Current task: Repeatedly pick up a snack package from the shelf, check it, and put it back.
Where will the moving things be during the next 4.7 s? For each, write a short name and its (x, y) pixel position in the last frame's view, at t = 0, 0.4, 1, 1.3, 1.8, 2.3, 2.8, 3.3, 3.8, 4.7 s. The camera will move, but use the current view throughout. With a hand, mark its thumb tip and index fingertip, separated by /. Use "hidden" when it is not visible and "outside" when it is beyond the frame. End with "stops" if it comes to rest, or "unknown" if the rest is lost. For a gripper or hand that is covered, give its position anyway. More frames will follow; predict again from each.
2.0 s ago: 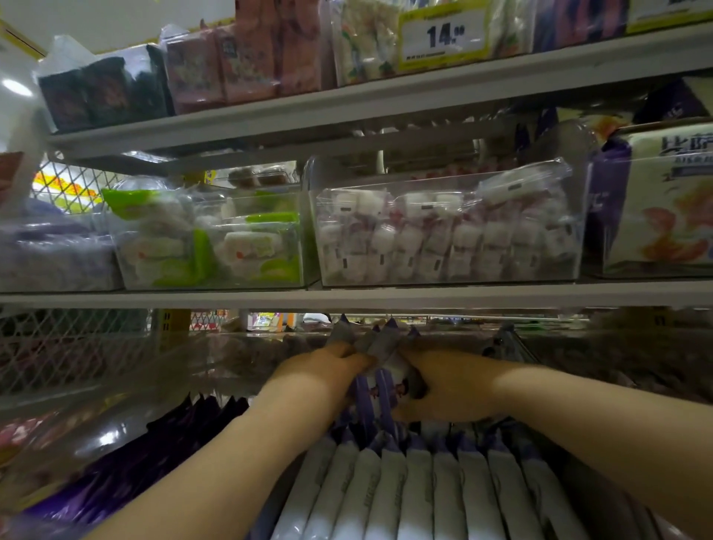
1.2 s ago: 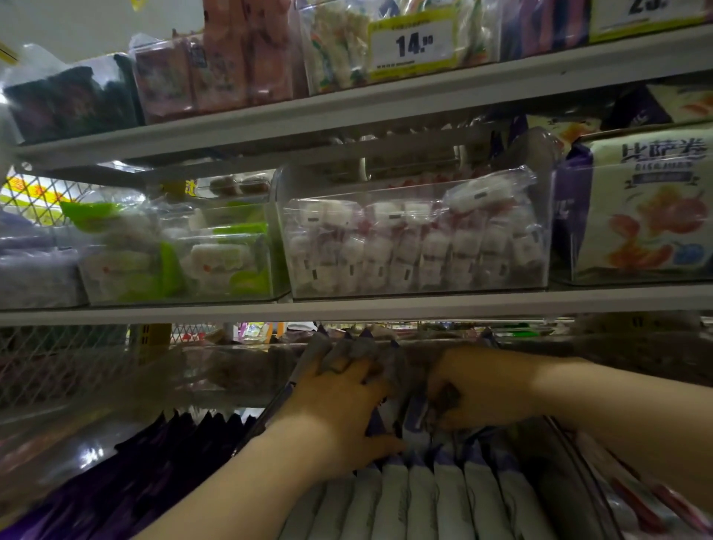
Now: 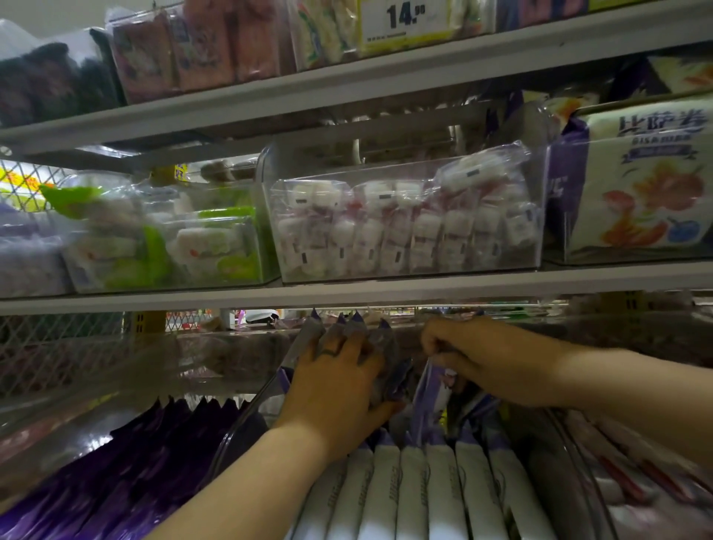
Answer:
white and purple seaweed roll packet: (432, 395) (481, 400) outside outside outside outside outside outside outside outside
bunch of white and purple snack packets: (348, 356) (338, 363) (340, 418) stops
left hand: (401, 397)/(384, 353) (398, 442)/(407, 370) (314, 514)/(364, 509) outside outside outside outside outside outside outside
right hand: (432, 352)/(436, 365) (470, 348)/(477, 361) outside outside outside outside outside outside outside outside

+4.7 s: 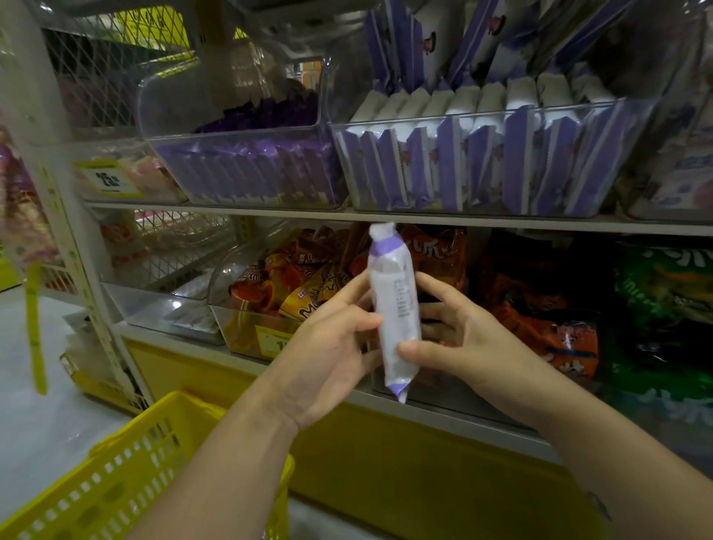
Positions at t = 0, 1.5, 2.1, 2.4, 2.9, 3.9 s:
white and purple seaweed roll packet: (394, 310) (349, 295) (379, 281) (372, 275) (402, 290) (411, 289)
left hand: (391, 319)/(409, 265) (317, 261)/(304, 244) (396, 313)/(370, 251) (406, 325)/(361, 240) (380, 291)/(369, 267) (388, 296)/(377, 277)
right hand: (394, 352)/(403, 267) (417, 314)/(407, 319) (408, 304)/(407, 317) (398, 306)/(400, 291) (401, 309)/(392, 278) (442, 273)/(400, 273)

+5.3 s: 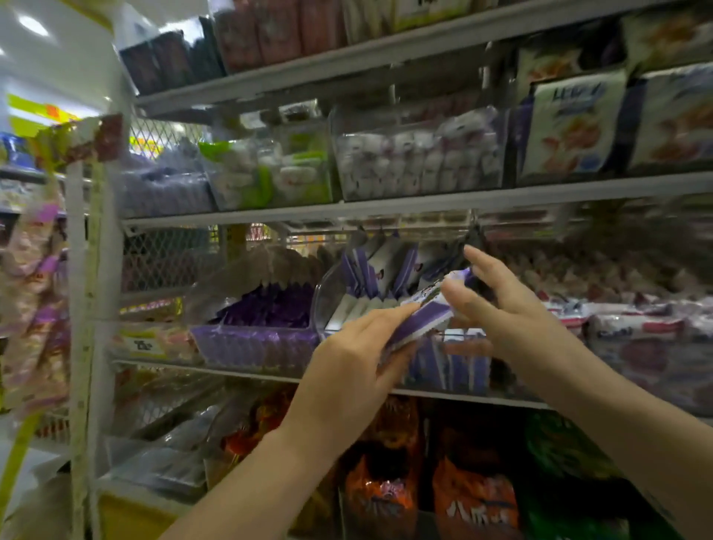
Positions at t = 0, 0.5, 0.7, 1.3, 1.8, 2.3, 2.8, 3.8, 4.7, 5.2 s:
white and purple seaweed roll packet: (429, 311) (457, 262) (463, 250) (446, 244) (418, 256) (417, 277) (417, 286) hidden hidden hidden
white and purple seaweed roll packet: hidden hidden hidden hidden hidden hidden hidden (461, 252) (466, 234) (447, 230)
bunch of white and purple snack packets: (379, 265) (379, 265) (375, 250) (375, 257) (376, 254) (374, 257) (376, 256) (383, 259) (381, 258) (383, 251)
left hand: (416, 342)/(416, 297) (452, 293)/(447, 255) (412, 258)/(422, 241) (421, 263)/(431, 255) (394, 263)/(399, 241) (395, 255)/(395, 236) (395, 254)/(396, 234) (430, 280)/(439, 264) (406, 271)/(409, 246) (403, 246)/(404, 237)
right hand: (440, 278)/(439, 252) (451, 259)/(455, 247) (463, 240)/(466, 234) (442, 231)/(445, 228) (411, 241)/(406, 237) (413, 272)/(399, 260) (425, 294)/(429, 294) (469, 271)/(462, 262) (479, 222)/(468, 221) (465, 221)/(451, 223)

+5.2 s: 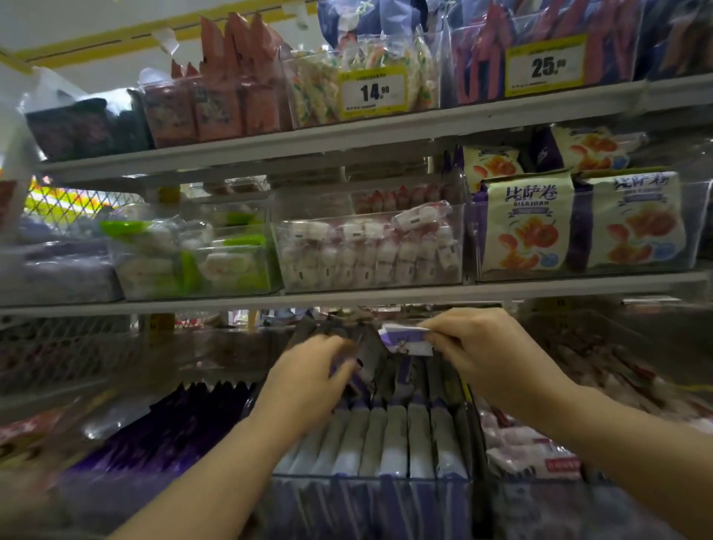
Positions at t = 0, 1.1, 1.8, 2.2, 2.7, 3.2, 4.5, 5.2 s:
white and purple seaweed roll packet: (407, 340) outside outside outside outside outside outside outside
bunch of white and purple snack packets: (332, 351) (332, 372) stops
left hand: (355, 352)/(356, 338) outside outside outside outside outside outside outside
right hand: (427, 331)/(410, 330) outside outside outside outside outside outside outside

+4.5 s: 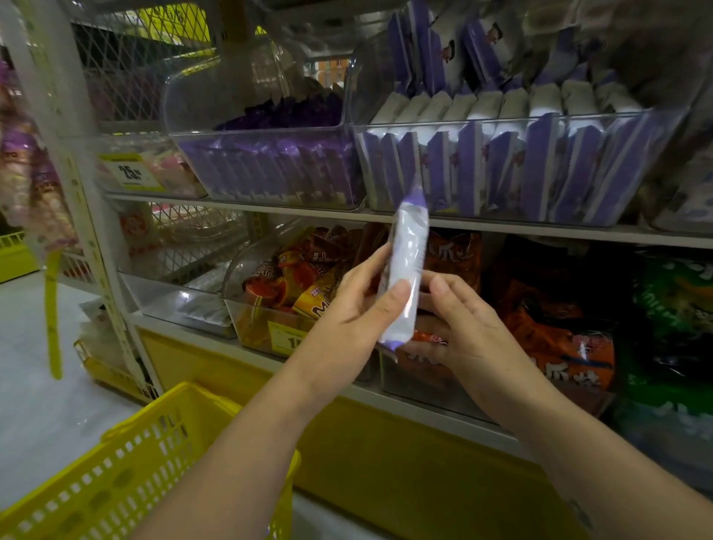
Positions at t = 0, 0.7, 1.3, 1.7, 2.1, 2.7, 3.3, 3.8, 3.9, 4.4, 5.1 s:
white and purple seaweed roll packet: (405, 267) (385, 316) (397, 312) (399, 316) (401, 325) (400, 327) (401, 327) (414, 311) (418, 298) (416, 245) outside
left hand: (409, 285)/(404, 243) (372, 286)/(362, 246) (379, 312)/(374, 262) (378, 289)/(362, 241) (406, 339)/(365, 245) (376, 311)/(365, 256) (373, 291)/(367, 252) (421, 326)/(391, 241) (412, 327)/(384, 249) (423, 302)/(389, 216) outside
right hand: (428, 284)/(400, 274) (395, 326)/(423, 256) (435, 286)/(429, 258) (401, 312)/(432, 227) (394, 321)/(424, 236) (390, 327)/(416, 242) (393, 330)/(410, 236) (435, 287)/(452, 237) (441, 279)/(461, 235) (428, 314)/(462, 184) outside

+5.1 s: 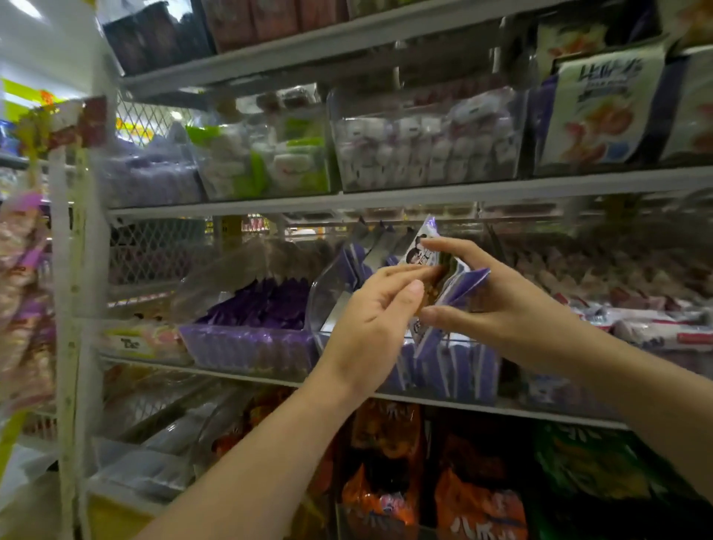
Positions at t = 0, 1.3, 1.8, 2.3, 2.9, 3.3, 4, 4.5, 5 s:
white and purple seaweed roll packet: (442, 278) (431, 239) (434, 252) (421, 260) (424, 275) (439, 259) (439, 259) (439, 259) hidden
white and purple seaweed roll packet: hidden hidden hidden hidden hidden hidden (460, 284) (458, 280) (461, 252)
bunch of white and purple snack packets: (379, 254) (385, 240) (382, 248) stops
left hand: (414, 281)/(441, 267) (393, 254)/(408, 220) (411, 277)/(435, 263) (407, 275)/(427, 260) (396, 262)/(421, 247) (432, 262)/(446, 250) (439, 263)/(432, 268) (433, 266)/(433, 270) (430, 269)/(437, 273)
right hand: (423, 320)/(416, 238) (415, 246)/(420, 240) (419, 257)/(419, 243) (426, 280)/(418, 265) (427, 292)/(433, 296) (463, 269)/(464, 273) (455, 290)/(455, 291) (456, 272)/(452, 281) (474, 217)/(474, 223)

